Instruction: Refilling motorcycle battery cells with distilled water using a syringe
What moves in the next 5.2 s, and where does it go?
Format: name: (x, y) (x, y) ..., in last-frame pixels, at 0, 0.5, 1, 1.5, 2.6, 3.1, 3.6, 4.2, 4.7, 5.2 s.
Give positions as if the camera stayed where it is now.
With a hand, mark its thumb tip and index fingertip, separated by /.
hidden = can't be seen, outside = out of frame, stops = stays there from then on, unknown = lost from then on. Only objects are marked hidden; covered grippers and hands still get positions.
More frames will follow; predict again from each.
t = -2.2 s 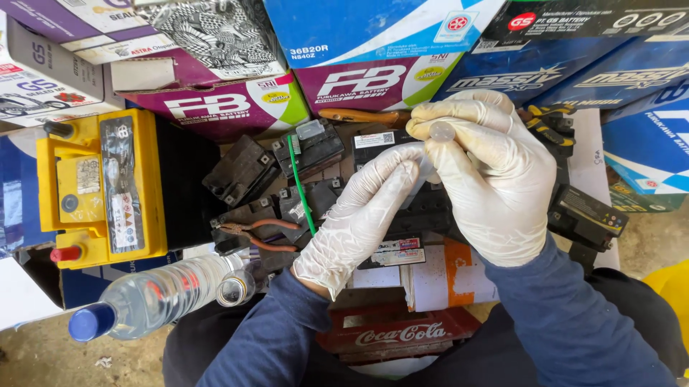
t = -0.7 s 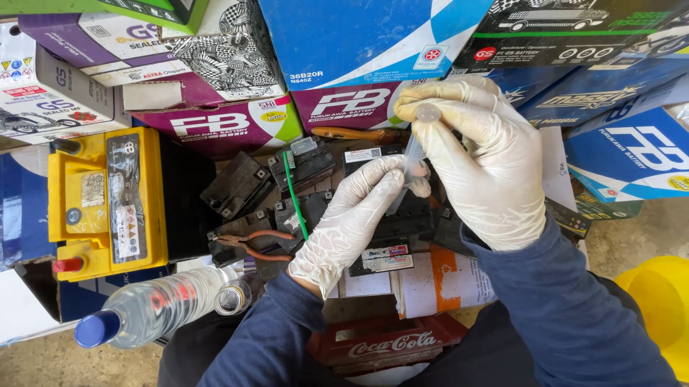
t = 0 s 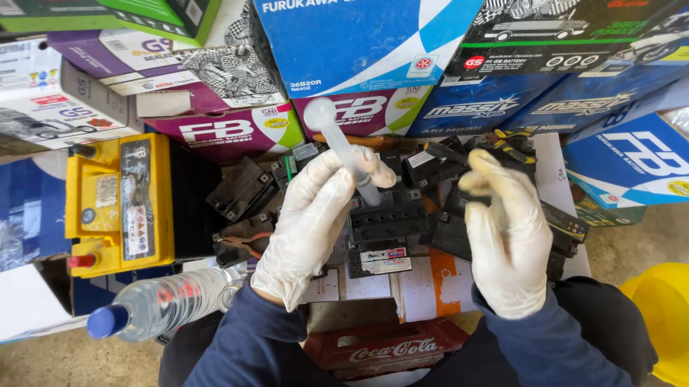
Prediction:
clear plastic syringe with needle: (347, 156) (339, 359) outside (282, 366) (271, 356) (268, 335) (322, 286) (395, 190) (395, 189) (389, 188)
left hand: (350, 176)/(377, 170) (330, 352)/(341, 330) outside/(245, 382) (257, 357)/(247, 325) (254, 361)/(238, 324) (251, 363)/(235, 327) (299, 332)/(286, 289) (370, 210)/(379, 182) (381, 213)/(382, 189) (377, 211)/(381, 190)
right hand: (471, 205)/(476, 164) outside/(309, 298) outside/(242, 361) outside/(280, 342) outside/(282, 330) (309, 344)/(301, 324) (349, 283)/(334, 263) (420, 168)/(397, 158) (412, 170)/(392, 158) (398, 175)/(378, 157)

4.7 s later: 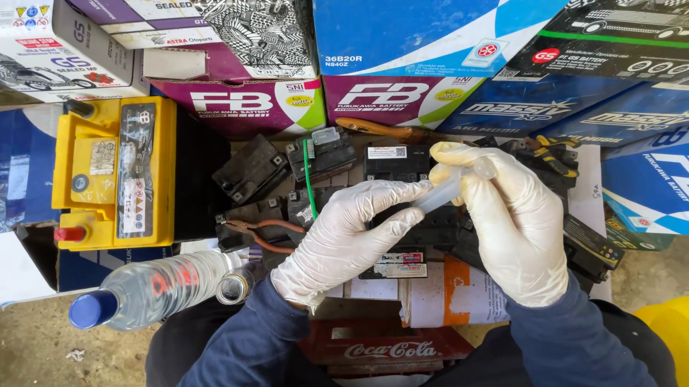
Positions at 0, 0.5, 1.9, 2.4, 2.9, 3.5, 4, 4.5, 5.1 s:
clear plastic syringe with needle: (441, 193) (433, 191) (427, 187) (423, 181) (423, 176) (424, 175) (422, 175) (419, 188) (422, 185)
left hand: (418, 217)/(424, 190) (414, 214)/(421, 192) (424, 212)/(431, 186) (421, 208)/(428, 180) (422, 206)/(425, 176) (423, 203)/(430, 175) (422, 202)/(427, 175) (406, 185)/(429, 163) (417, 173)/(424, 202)
right hand: (469, 175)/(444, 157) (451, 178)/(426, 153) (438, 178)/(425, 164) (434, 173)/(417, 157) (433, 162)/(421, 145) (436, 160)/(422, 141) (434, 162)/(421, 145) (424, 171)/(404, 155) (426, 172)/(417, 161)

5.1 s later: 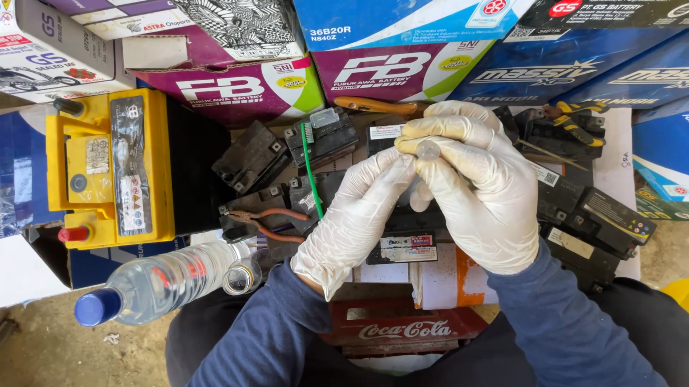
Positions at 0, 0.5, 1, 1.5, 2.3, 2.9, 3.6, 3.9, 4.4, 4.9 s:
clear plastic syringe with needle: (420, 172) (423, 167) (412, 167) (408, 183) (416, 183) (424, 191) (457, 246) (387, 268) (317, 330) (313, 323)
left hand: (413, 159)/(423, 190) (418, 156)/(428, 181) (407, 154)/(424, 176) (407, 168)/(427, 162) (414, 166)/(412, 199) (420, 180)/(458, 160) (404, 368)/(404, 277) (323, 361)/(342, 312) (266, 314)/(294, 298) (262, 306)/(293, 292)
right hand: (422, 158)/(413, 145) (426, 144)/(416, 137) (416, 142)/(404, 132) (415, 159)/(399, 135) (416, 165)/(401, 147) (424, 178)/(421, 162) (473, 260)/(480, 244) (441, 299)/(453, 269) (362, 350)/(344, 313) (356, 342)/(342, 314)

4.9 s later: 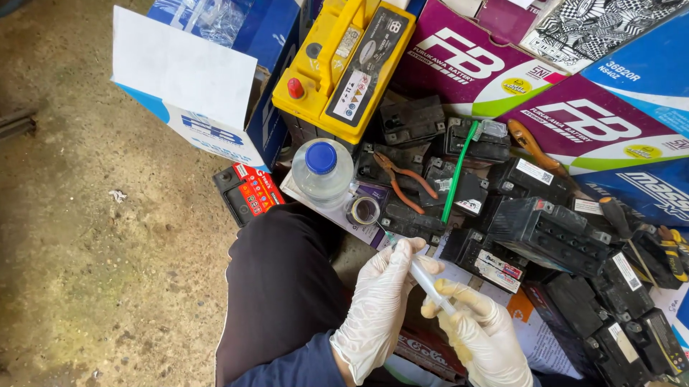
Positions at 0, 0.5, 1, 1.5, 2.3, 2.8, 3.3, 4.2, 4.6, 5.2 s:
clear plastic syringe with needle: (425, 282) (423, 276) (422, 272) (428, 273) outside outside (678, 222) (645, 201) (638, 194) (637, 193)
left hand: (402, 242)/(424, 246) (398, 237)/(421, 240) (393, 235)/(419, 237) (394, 238)/(424, 242) (493, 276)/(518, 264) (620, 213)/(642, 199) (611, 191)/(626, 186) (624, 218)/(637, 207) (627, 214)/(637, 206) (622, 218)/(635, 196)
right hand: (457, 317)/(438, 290) (443, 311)/(431, 281) (430, 298)/(426, 271) (439, 301)/(435, 269) outside outside outside (672, 196)/(661, 178) (659, 191)/(657, 175) (668, 182)/(660, 172)

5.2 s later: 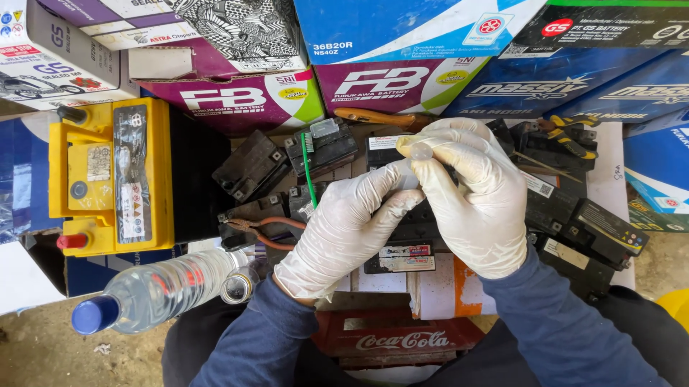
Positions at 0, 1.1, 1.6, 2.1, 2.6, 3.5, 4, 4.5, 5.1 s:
clear plastic syringe with needle: (410, 170) (424, 169) (404, 183) (400, 182) (409, 175) (428, 176) (434, 181) (450, 217) (348, 354)
left hand: (416, 200)/(422, 166) (424, 202)/(429, 173) (397, 164)/(405, 184) (397, 167)/(419, 174) (407, 166)/(410, 201) (411, 189)/(435, 160) (415, 197)/(431, 163) (423, 228)/(472, 196) (348, 384)/(371, 381)
right hand: (420, 151)/(409, 144) (438, 141)/(433, 140) (410, 159)/(402, 150) (410, 157)/(392, 143) (414, 161)/(410, 151) (428, 156)/(430, 150) (434, 163)/(437, 156) (468, 211)/(467, 192) (394, 381)/(354, 283)

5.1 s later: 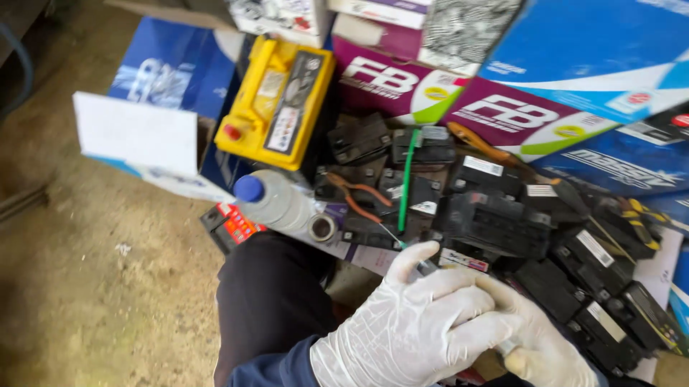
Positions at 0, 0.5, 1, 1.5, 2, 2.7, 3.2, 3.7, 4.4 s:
clear plastic syringe with needle: (465, 306) (380, 278) (366, 293) (368, 294) (373, 287) (377, 290) (380, 288) (387, 284) (560, 214)
left hand: (489, 318)/(509, 323) (356, 328)/(357, 307) (345, 274)/(364, 265) (346, 276)/(366, 266) (353, 273)/(367, 261) (344, 266)/(365, 257) (349, 267)/(368, 258) (353, 271)/(376, 257) (538, 234)/(558, 183)
right hand: (509, 339)/(454, 264) (415, 330)/(403, 290) (395, 343)/(383, 305) (395, 332)/(386, 308) (392, 333)/(387, 299) (398, 326)/(391, 293) (407, 326)/(399, 293) (416, 322)/(409, 288) (590, 222)/(583, 181)

